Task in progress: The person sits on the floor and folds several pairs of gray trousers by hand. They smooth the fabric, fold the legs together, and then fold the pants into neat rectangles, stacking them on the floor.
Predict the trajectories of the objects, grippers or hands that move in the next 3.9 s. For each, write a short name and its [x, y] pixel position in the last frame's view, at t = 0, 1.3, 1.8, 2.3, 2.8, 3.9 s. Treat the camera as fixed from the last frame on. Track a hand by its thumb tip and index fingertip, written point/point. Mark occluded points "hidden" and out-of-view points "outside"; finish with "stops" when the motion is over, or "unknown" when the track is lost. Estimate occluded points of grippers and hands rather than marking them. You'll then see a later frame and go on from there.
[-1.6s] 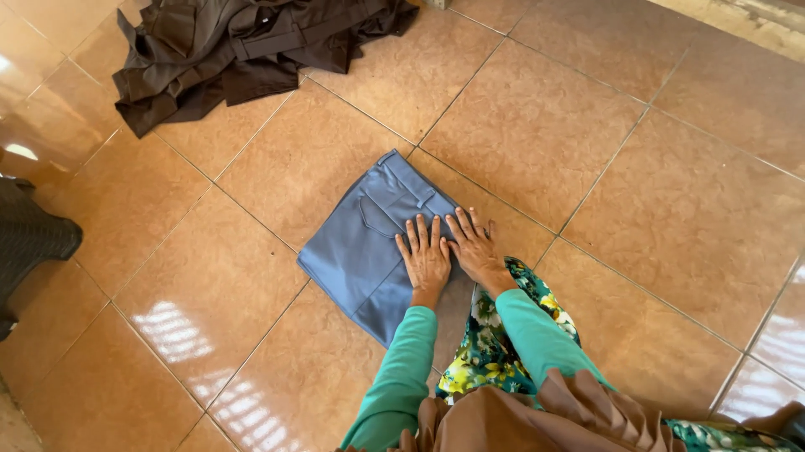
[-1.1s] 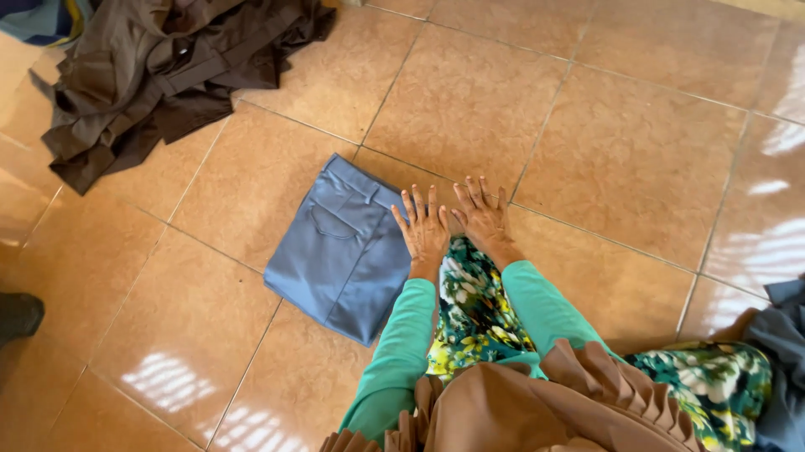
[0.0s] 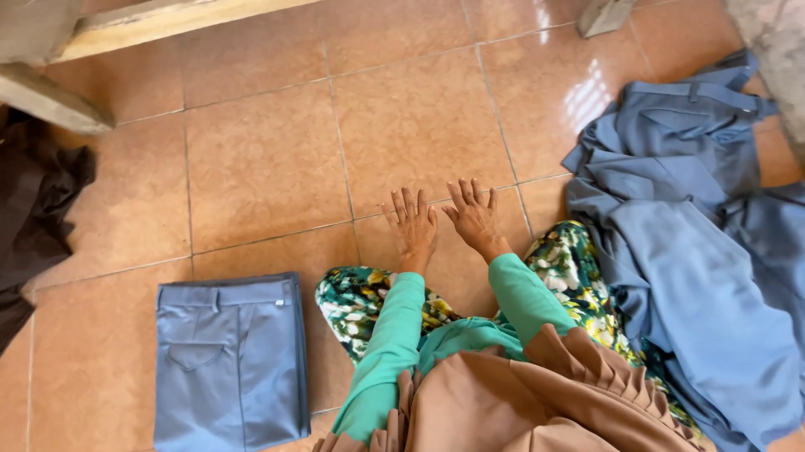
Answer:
gray-blue trousers: [770, 245] outside outside outside outside [763, 186]
left hand: [434, 210]/[421, 191] [782, 336]/[793, 323] [798, 363]/[804, 316] [705, 224]/[690, 213] [552, 203]/[562, 208] [529, 190]/[553, 201]
right hand: [443, 208]/[449, 184] outside outside outside [585, 193]/[586, 175] [577, 204]/[577, 197]

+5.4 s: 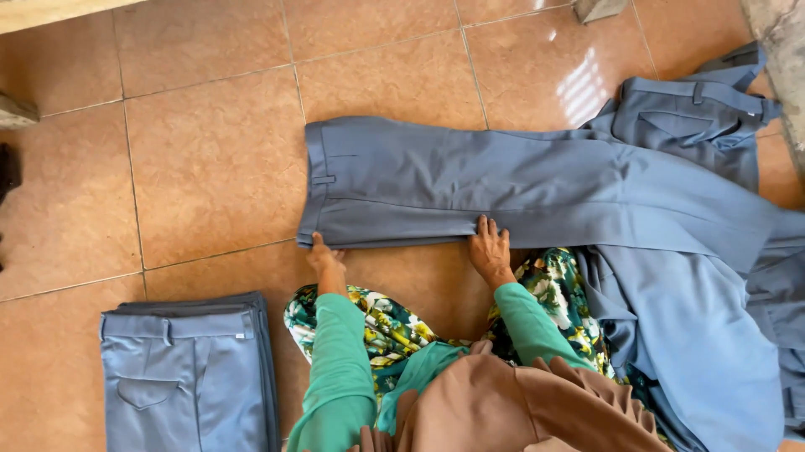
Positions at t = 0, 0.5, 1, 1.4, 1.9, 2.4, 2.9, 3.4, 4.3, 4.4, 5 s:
gray-blue trousers: [528, 188] [492, 191] [414, 195] [378, 202] [365, 202] [338, 205] [335, 207] [333, 208] [404, 210] [406, 211] [421, 206]
left hand: [314, 231]/[309, 246] [416, 222]/[419, 237] [307, 236]/[313, 253] [334, 224]/[346, 245] [374, 208]/[380, 224] [326, 222]/[324, 233] [344, 224]/[332, 236] [341, 220]/[331, 236] [467, 257]/[471, 273] [457, 219]/[463, 220] [474, 165]/[468, 163]
right hand: [473, 236]/[477, 234] [439, 246]/[445, 245] [460, 235]/[461, 239] [433, 242]/[435, 248] [456, 235]/[456, 240] [470, 226]/[463, 216] [480, 196]/[492, 197] [501, 214]/[509, 218] [638, 184]/[642, 170] [632, 189]/[636, 175] [636, 194]/[637, 186]

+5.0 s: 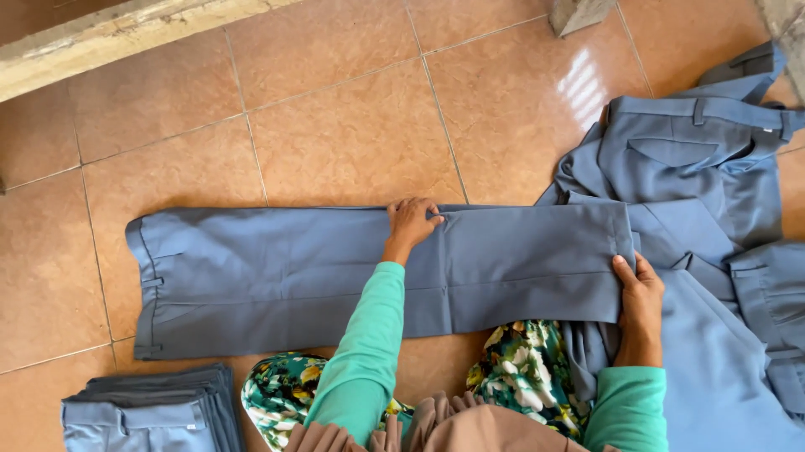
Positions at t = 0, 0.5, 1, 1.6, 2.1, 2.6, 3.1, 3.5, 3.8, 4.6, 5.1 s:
gray-blue trousers: [384, 274] [381, 268] [359, 276] [315, 266] [313, 266] [394, 265] [374, 266] [373, 264] [359, 264] [383, 257] [348, 314]
left hand: [442, 219]/[435, 217] [440, 207]/[431, 201] [461, 290]/[458, 267] [337, 285]/[332, 284] [321, 309]/[317, 290] [455, 306]/[443, 281] [293, 294]/[316, 299] [315, 306]/[300, 298] [353, 304]/[328, 284] [356, 302]/[329, 300] [317, 359]/[311, 344]
right hand: [617, 258]/[619, 245] [621, 256]/[625, 246] [521, 234]/[527, 203] [402, 278]/[407, 261] [452, 283]/[471, 273] [480, 282]/[486, 271] [347, 333]/[340, 314] [428, 300]/[428, 282] [376, 312]/[372, 285] [417, 327]/[428, 280] [442, 333]/[414, 309]

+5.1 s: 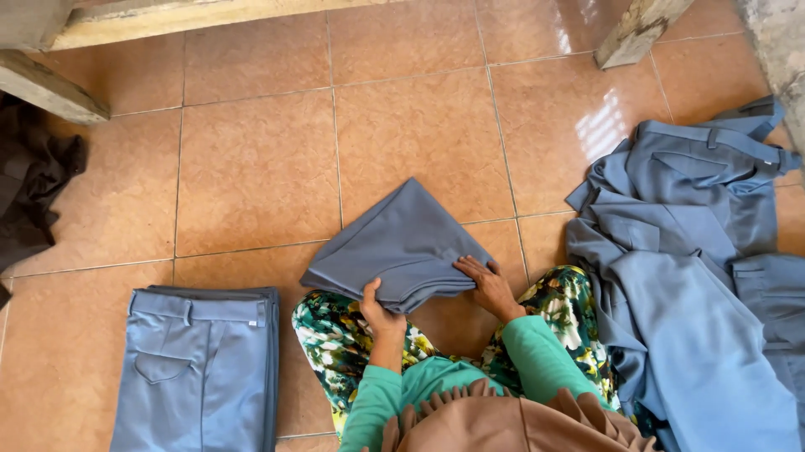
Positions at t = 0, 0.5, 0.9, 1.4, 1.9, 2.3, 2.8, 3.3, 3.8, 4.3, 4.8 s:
gray-blue trousers: [402, 249] [431, 224] [433, 218] [438, 216] [439, 216] [439, 216] [435, 214] [433, 215] [429, 222] [425, 252] [276, 272]
left hand: [378, 272]/[366, 269] [444, 234]/[434, 220] [374, 272]/[370, 252] [370, 266]/[366, 261] [380, 264]/[378, 266] [382, 262]/[377, 266] [366, 265]/[370, 270] [357, 260]/[343, 253] [443, 282]/[425, 283] [416, 301]/[408, 295] [261, 325]/[252, 298]
right hand: [476, 288]/[453, 263] [480, 272]/[501, 252] [493, 272]/[497, 267] [498, 290]/[501, 288] [497, 288]/[504, 287] [504, 284]/[506, 283] [500, 284]/[501, 283] [491, 275]/[503, 273] [461, 299]/[472, 303] [504, 220]/[512, 223] [342, 158]/[352, 142]

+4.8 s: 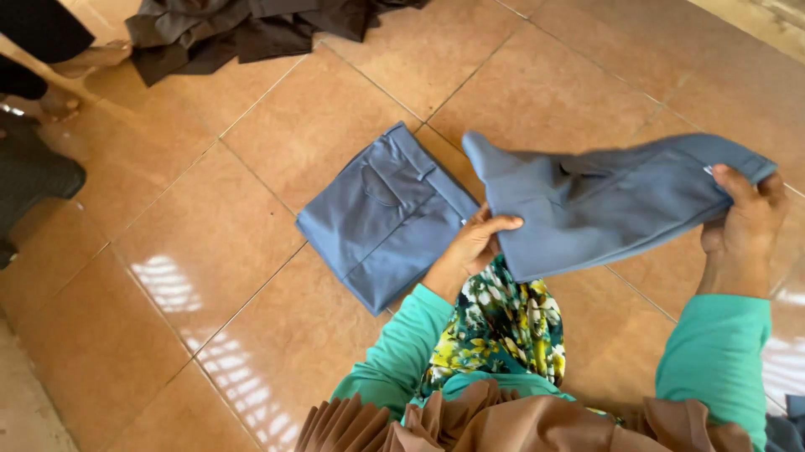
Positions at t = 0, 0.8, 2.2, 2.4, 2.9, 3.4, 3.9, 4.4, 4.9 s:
gray-blue trousers: [610, 203] [377, 216] [471, 223] [471, 223] hidden hidden hidden hidden hidden
left hand: [520, 223]/[517, 198] [345, 288]/[313, 273] [607, 262]/[612, 227] [658, 310]/[665, 276] [749, 440]/[788, 417] outside outside outside outside
right hand: [718, 167]/[740, 162] [465, 208]/[481, 195] [607, 263]/[638, 246] [669, 312]/[705, 302] [758, 431]/outside outside outside outside outside

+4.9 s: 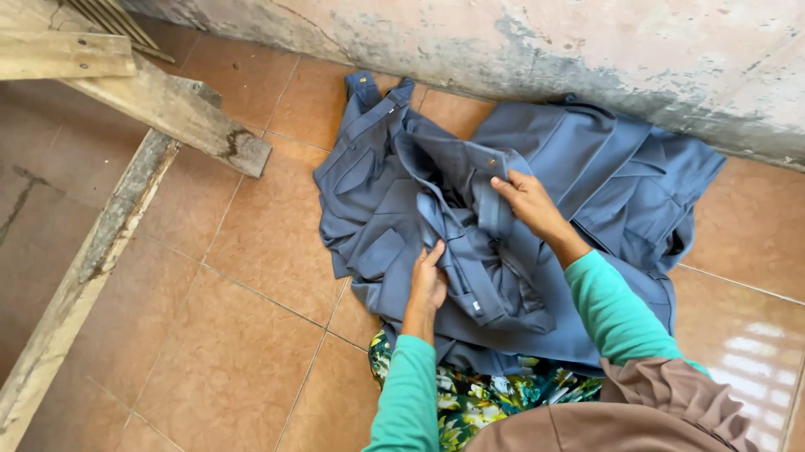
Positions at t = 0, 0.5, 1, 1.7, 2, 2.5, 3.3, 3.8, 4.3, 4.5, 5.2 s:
gray-blue trousers: [516, 207] [484, 206] [478, 213] [448, 218] [425, 228] [434, 233] [363, 298] [340, 338] [306, 372] [316, 365] [301, 391]
left hand: [441, 241]/[437, 233] [413, 308]/[427, 289] [445, 348]/[450, 329] [337, 340]/[327, 343] [320, 340]/[314, 344] [329, 345]/[325, 351] outside outside outside outside outside
right hand: [492, 178]/[495, 191] [407, 268]/[407, 265] [412, 248]/[412, 235] [318, 255]/[324, 261] [309, 325]/[311, 327] [352, 351]/[353, 352] [321, 426]/[315, 421] outside/[318, 447] outside outside outside

